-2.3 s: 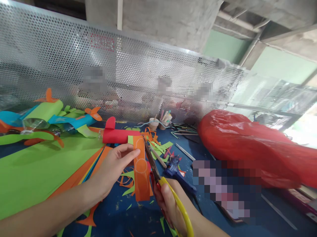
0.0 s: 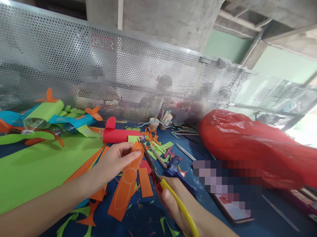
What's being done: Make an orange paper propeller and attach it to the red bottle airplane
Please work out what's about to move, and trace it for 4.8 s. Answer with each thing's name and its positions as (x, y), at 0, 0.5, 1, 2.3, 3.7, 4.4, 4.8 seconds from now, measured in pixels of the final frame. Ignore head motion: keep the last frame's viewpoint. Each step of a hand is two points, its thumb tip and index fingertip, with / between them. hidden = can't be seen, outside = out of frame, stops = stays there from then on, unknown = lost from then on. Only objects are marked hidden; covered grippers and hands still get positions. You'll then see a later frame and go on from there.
yellow-handled scissors: (160, 181) (160, 181) (160, 181) hidden (158, 189) (158, 188) (159, 186)
orange paper strip with propeller outline: (129, 176) (128, 177) (125, 170) (115, 149) (119, 161) (119, 160) (119, 157)
left hand: (143, 151)/(142, 156) (144, 152)/(142, 157) (141, 151)/(141, 154) (137, 148)/(129, 168) (141, 157)/(136, 181) (141, 156)/(136, 180) (140, 156)/(134, 177)

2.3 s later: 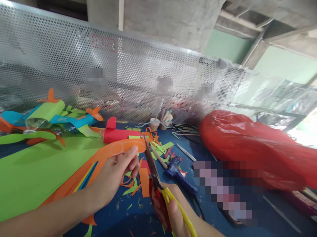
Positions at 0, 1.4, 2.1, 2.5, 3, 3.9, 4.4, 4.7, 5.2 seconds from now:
yellow-handled scissors: hidden (159, 189) (159, 188) (159, 186) (160, 184) (160, 183) stops
orange paper strip with propeller outline: (116, 149) (119, 161) (120, 160) (119, 157) (119, 146) (122, 142) (124, 140) (123, 137) (128, 135)
left hand: (137, 148)/(130, 168) (142, 157)/(136, 181) (142, 156)/(136, 180) (141, 156)/(135, 177) (141, 153)/(135, 163) (140, 150)/(135, 160) (140, 149)/(134, 158) (136, 141)/(134, 146) (135, 139)/(134, 144)

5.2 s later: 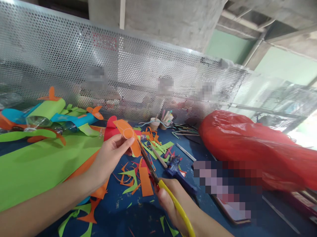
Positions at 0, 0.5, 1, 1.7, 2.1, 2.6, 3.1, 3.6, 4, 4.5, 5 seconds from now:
orange paper strip with propeller outline: (128, 134) (129, 134) (130, 135) (134, 139) (134, 139) (134, 139) (135, 138) (135, 138) (138, 141) (139, 143) (140, 143)
left hand: (136, 138)/(134, 143) (134, 137)/(132, 146) (137, 140)/(135, 145) (140, 145)/(140, 149) (140, 145)/(140, 149) (140, 144)/(139, 148) (139, 143)/(135, 140) (140, 143)/(136, 139) (141, 148)/(137, 142) stops
right hand: (158, 189)/(161, 201) (158, 189)/(161, 202) (160, 192)/(158, 206) (160, 192)/(155, 201) (160, 189)/(161, 201) (159, 191)/(161, 200) (160, 189)/(161, 200) (161, 192)/(159, 203) (162, 193)/(156, 202) (161, 196)/(157, 201) (163, 192)/(158, 202)

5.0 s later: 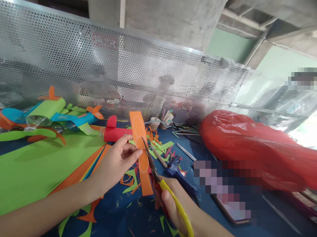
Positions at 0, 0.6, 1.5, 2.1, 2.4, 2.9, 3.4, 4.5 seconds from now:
orange paper strip with propeller outline: (140, 143) (140, 143) (139, 146) (141, 149) (141, 151) (142, 152) (142, 150) (140, 149)
left hand: (142, 149)/(137, 139) (142, 149)/(137, 139) (142, 147)/(140, 146) (145, 150)/(144, 154) (147, 151)/(146, 156) (148, 153)/(147, 157) (147, 151)/(145, 153) (144, 148)/(143, 147)
right hand: (163, 192)/(158, 202) (164, 193)/(162, 203) (162, 192)/(154, 202) (165, 191)/(152, 201) (166, 184)/(157, 202) (167, 183)/(159, 198) (166, 184)/(162, 201) (163, 185)/(165, 200)

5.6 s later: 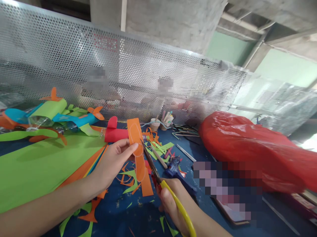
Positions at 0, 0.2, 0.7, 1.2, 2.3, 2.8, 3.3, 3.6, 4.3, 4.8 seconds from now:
orange paper strip with propeller outline: (138, 149) (137, 149) (134, 149) (134, 148) (141, 158) (141, 158) (141, 158) (141, 158) (143, 160) (144, 160)
left hand: (141, 143)/(142, 146) (140, 143)/(141, 146) (139, 142)/(139, 147) (139, 142)/(138, 147) (145, 151)/(143, 159) (146, 151)/(145, 159) (146, 151)/(142, 161) (147, 151)/(145, 157) (147, 154)/(148, 156) (147, 154)/(148, 155)
right hand: (160, 187)/(164, 201) (159, 188)/(164, 201) (158, 190)/(163, 201) (159, 193)/(163, 202) (164, 193)/(157, 203) (163, 193)/(158, 202) (162, 192)/(158, 201) (162, 192)/(159, 201) (163, 190)/(156, 201) (163, 185)/(160, 204)

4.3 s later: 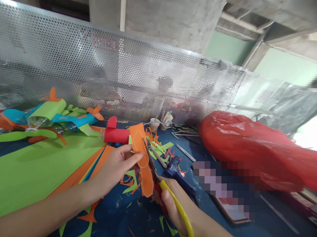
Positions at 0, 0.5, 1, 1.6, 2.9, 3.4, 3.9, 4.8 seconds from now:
orange paper strip with propeller outline: (143, 160) (143, 160) (143, 160) (143, 161) (148, 173) stops
left hand: (147, 153)/(147, 156) (146, 153)/(147, 155) (146, 153)/(148, 153) (143, 147)/(143, 156) (148, 154)/(148, 162) (148, 156)/(145, 165) (148, 156)/(146, 165) (149, 156)/(150, 160)
right hand: (162, 189)/(156, 201) (163, 185)/(160, 203) (162, 183)/(162, 203) (161, 184)/(163, 204) (166, 192)/(149, 195) unknown

